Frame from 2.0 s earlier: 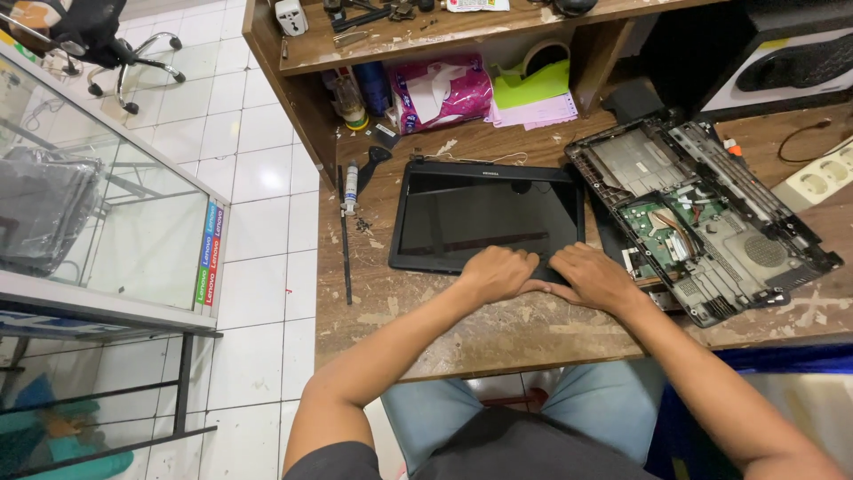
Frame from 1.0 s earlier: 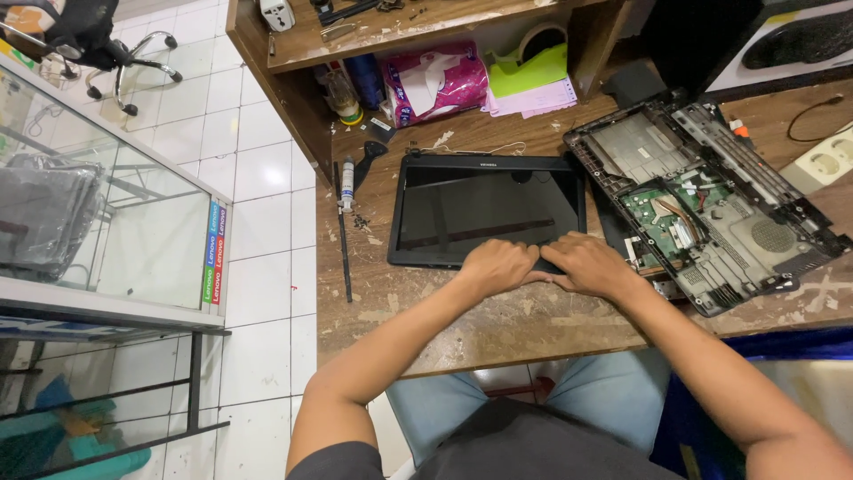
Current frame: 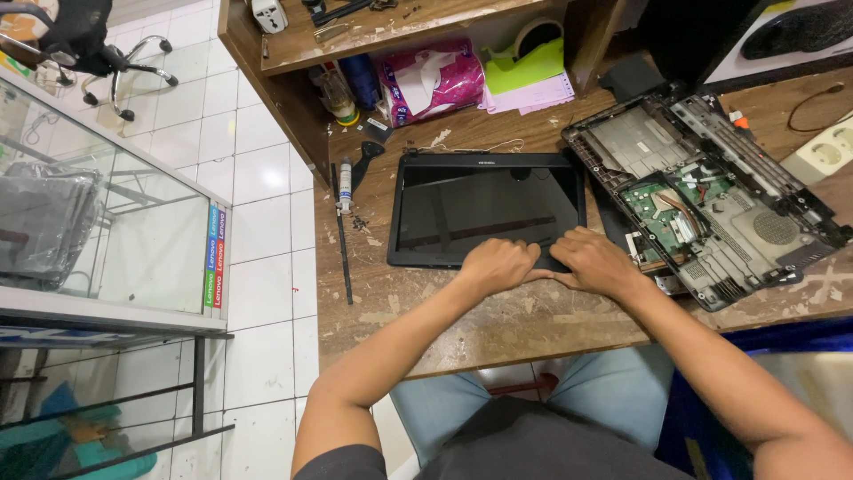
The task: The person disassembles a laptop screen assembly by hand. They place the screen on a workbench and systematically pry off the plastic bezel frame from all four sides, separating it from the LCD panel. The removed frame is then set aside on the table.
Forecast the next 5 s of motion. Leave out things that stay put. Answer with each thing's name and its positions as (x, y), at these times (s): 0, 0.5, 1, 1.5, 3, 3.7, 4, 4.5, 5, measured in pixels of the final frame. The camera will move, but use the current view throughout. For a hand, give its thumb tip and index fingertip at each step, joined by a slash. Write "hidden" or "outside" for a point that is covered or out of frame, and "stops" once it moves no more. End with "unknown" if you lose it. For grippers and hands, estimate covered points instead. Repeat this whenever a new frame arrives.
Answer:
left hand: (540, 275)/(522, 260) (543, 274)/(522, 260) (544, 283)/(527, 259) (537, 279)/(525, 257) (495, 296)/(485, 260) (513, 299)/(506, 269) (509, 295)/(505, 269) stops
right hand: (547, 274)/(558, 260) (547, 273)/(558, 261) (546, 270)/(555, 262) (544, 269)/(554, 264) (518, 310)/(517, 286) (513, 308)/(533, 293) (514, 306)/(533, 291) (526, 316)/(537, 300) (526, 316)/(530, 295)

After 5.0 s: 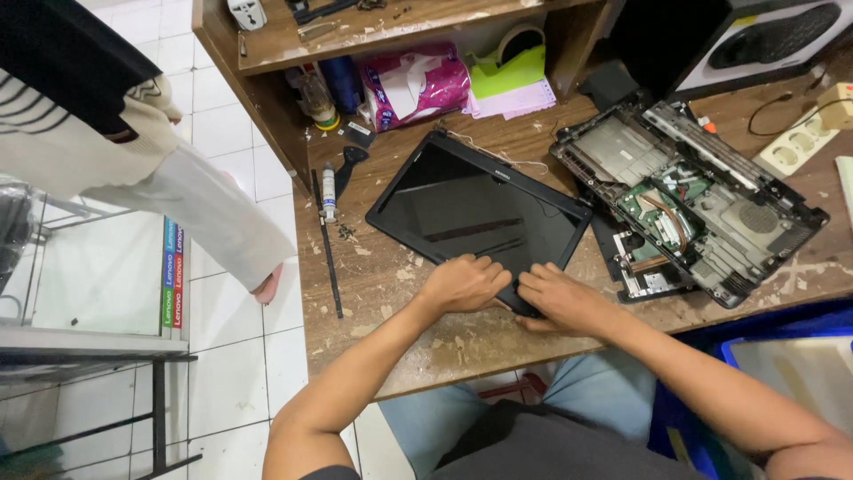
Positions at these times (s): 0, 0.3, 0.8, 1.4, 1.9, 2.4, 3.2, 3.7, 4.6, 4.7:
black laptop screen assembly: (480, 221) (480, 222) (479, 224) (481, 223) (481, 225) (479, 211) stops
left hand: (500, 302)/(500, 277) (501, 302)/(499, 278) (503, 305)/(499, 278) (503, 309)/(502, 281) (494, 307)/(503, 285) (488, 299)/(493, 268) (486, 298)/(491, 272) (512, 316)/(499, 286) stops
right hand: (523, 322)/(527, 300) (519, 320)/(519, 296) (523, 322)/(519, 294) (521, 320)/(519, 299) (526, 331)/(529, 305) (515, 315)/(525, 297) (521, 293)/(524, 283) (520, 295)/(514, 277) (518, 306)/(521, 285) (517, 305)/(522, 286)

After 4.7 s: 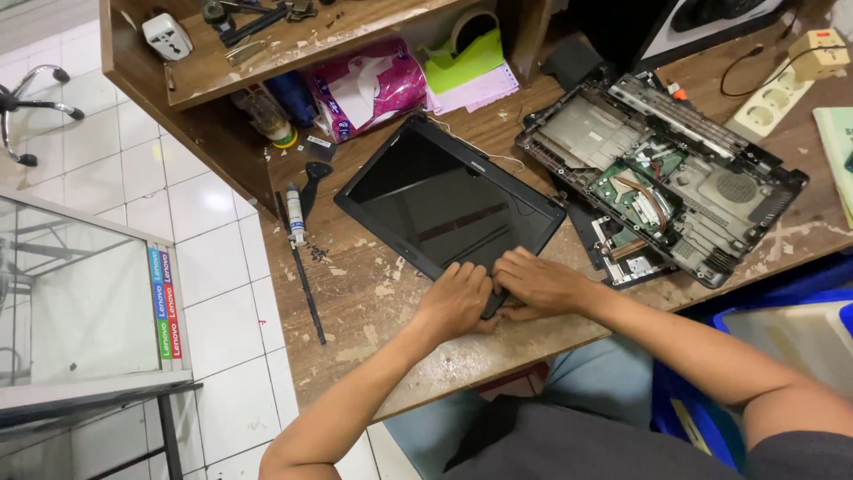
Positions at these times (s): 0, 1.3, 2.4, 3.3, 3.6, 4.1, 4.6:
left hand: (498, 317)/(479, 292) (481, 329)/(480, 300) (484, 337)/(476, 296) (489, 337)/(474, 305) (488, 337)/(473, 306) (491, 335)/(482, 309) (494, 335)/(484, 313)
right hand: (501, 308)/(503, 288) (494, 316)/(496, 296) (499, 318)/(491, 298) (492, 325)/(495, 307) (494, 326)/(492, 304) (501, 319)/(503, 312) (504, 322)/(496, 310)

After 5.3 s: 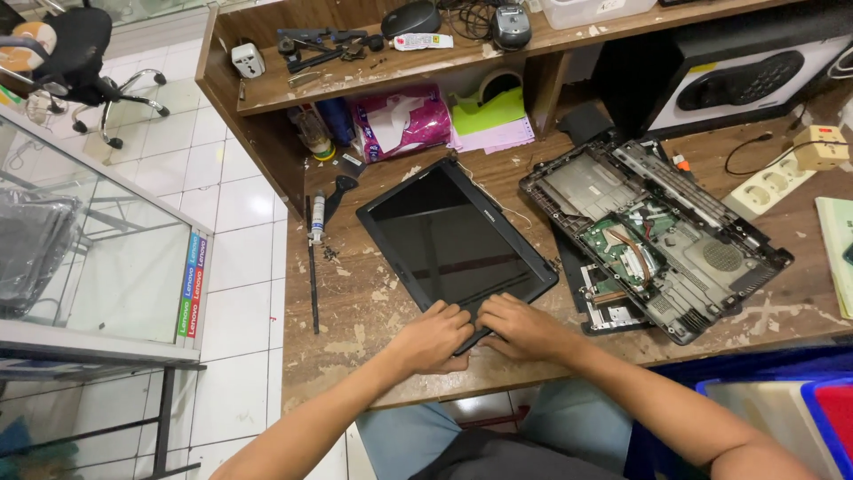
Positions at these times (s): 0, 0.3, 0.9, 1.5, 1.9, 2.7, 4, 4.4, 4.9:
left hand: (469, 357)/(465, 336) (452, 354)/(454, 333) (452, 333)/(439, 325) (444, 339)/(442, 317) (443, 338)/(443, 316) (453, 335)/(447, 316) (429, 337)/(432, 325) (473, 350)/(455, 329) (462, 337)/(438, 326)
right hand: (478, 344)/(482, 330) (469, 342)/(473, 329) (457, 327)/(461, 314) (460, 330)/(466, 319) (461, 334)/(463, 316) (480, 325)/(495, 308) (496, 338)/(492, 320) (492, 339)/(507, 324) (491, 342)/(483, 318)

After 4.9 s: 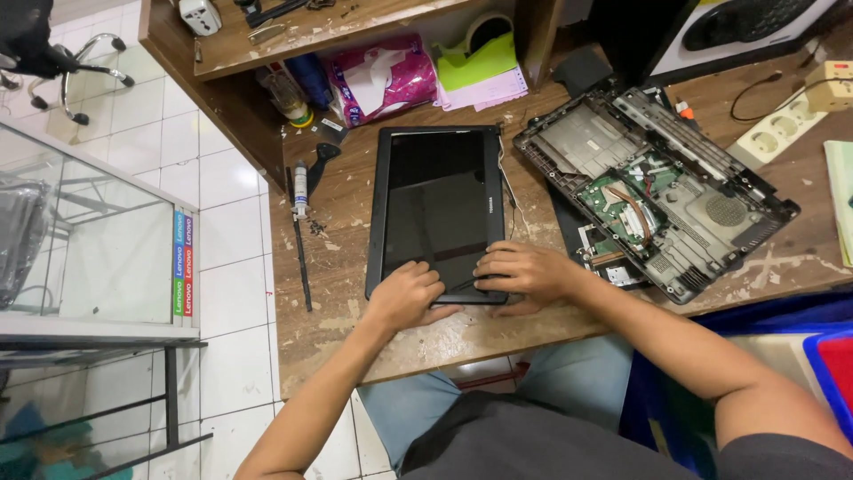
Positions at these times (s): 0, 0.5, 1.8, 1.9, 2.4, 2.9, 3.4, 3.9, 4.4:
black laptop screen assembly: (437, 215) (440, 200) stops
left hand: (459, 307)/(433, 297) (434, 290)/(408, 272) (455, 300)/(435, 271) (455, 300)/(436, 270) (452, 299)/(439, 270) (455, 299)/(442, 278) (458, 301)/(446, 281) (461, 298)/(444, 280) (452, 301)/(432, 278)
right hand: (488, 312)/(479, 288) (464, 307)/(465, 279) (462, 302)/(451, 275) (462, 303)/(450, 275) (462, 304)/(453, 278) (459, 305)/(459, 280) (478, 308)/(460, 281) (479, 302)/(458, 276) (483, 298)/(478, 271)

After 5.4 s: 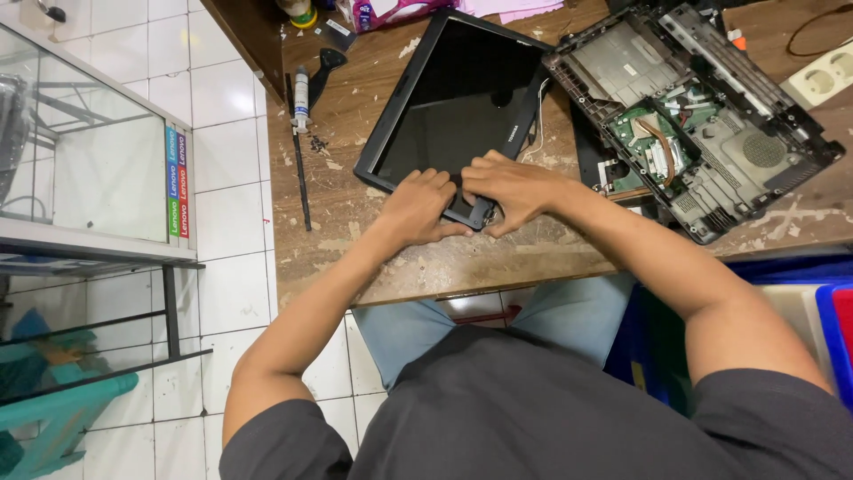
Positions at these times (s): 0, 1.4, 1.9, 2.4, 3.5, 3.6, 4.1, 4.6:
open laptop bottom chassis: (689, 120) (689, 120) (689, 120) (689, 120) (689, 120) (689, 120) (689, 120) (726, 99)
left hand: (470, 233)/(447, 201) (477, 238)/(457, 212) (478, 238)/(460, 213) (470, 238)/(454, 216) (468, 237)/(465, 215) (465, 238)/(459, 218) (481, 261)/(443, 224) (469, 239)/(444, 223)
right hand: (492, 233)/(473, 202) (495, 236)/(479, 208) (497, 236)/(479, 206) (484, 243)/(482, 217) (493, 234)/(479, 209) (486, 234)/(474, 210) (481, 215)/(478, 173) (594, 84)/(595, 61)

